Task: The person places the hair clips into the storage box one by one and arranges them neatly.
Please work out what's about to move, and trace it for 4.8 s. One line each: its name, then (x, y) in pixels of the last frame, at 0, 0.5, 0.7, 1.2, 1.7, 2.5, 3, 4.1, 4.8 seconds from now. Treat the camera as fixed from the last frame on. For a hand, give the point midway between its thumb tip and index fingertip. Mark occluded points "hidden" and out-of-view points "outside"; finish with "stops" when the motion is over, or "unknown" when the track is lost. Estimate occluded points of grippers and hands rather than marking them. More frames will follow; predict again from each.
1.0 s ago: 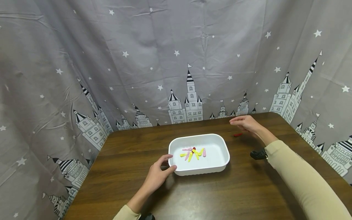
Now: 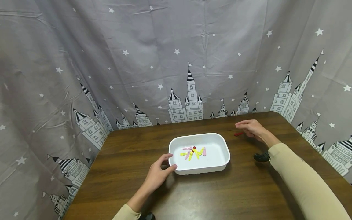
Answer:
right hand: (229, 126) (232, 128) (233, 128) (234, 129) (233, 131) (233, 133) (233, 134) (233, 135) (232, 136)

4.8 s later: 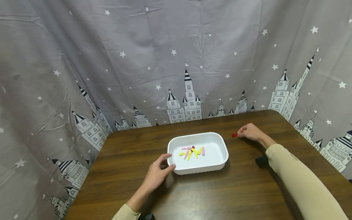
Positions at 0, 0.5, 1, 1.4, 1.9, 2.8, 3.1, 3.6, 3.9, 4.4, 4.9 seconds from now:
red hair clip: (235, 135) (234, 135) (233, 135) (234, 135) (234, 135) (235, 135) (236, 134) (236, 133) (235, 132) (234, 129) (231, 125)
right hand: (231, 135) (228, 134) (227, 135) (228, 135) (229, 136) (230, 135) (231, 135) (231, 134) (231, 133) (229, 128) (226, 125)

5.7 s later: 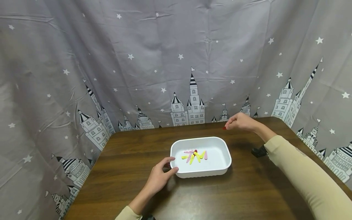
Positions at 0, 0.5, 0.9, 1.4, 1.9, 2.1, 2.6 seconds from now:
red hair clip: (225, 128) (218, 129) (212, 132) (206, 137) (200, 144) (198, 146) (195, 152)
right hand: (219, 128) (212, 129) (207, 131) (201, 136) (195, 143) (193, 145) (190, 150)

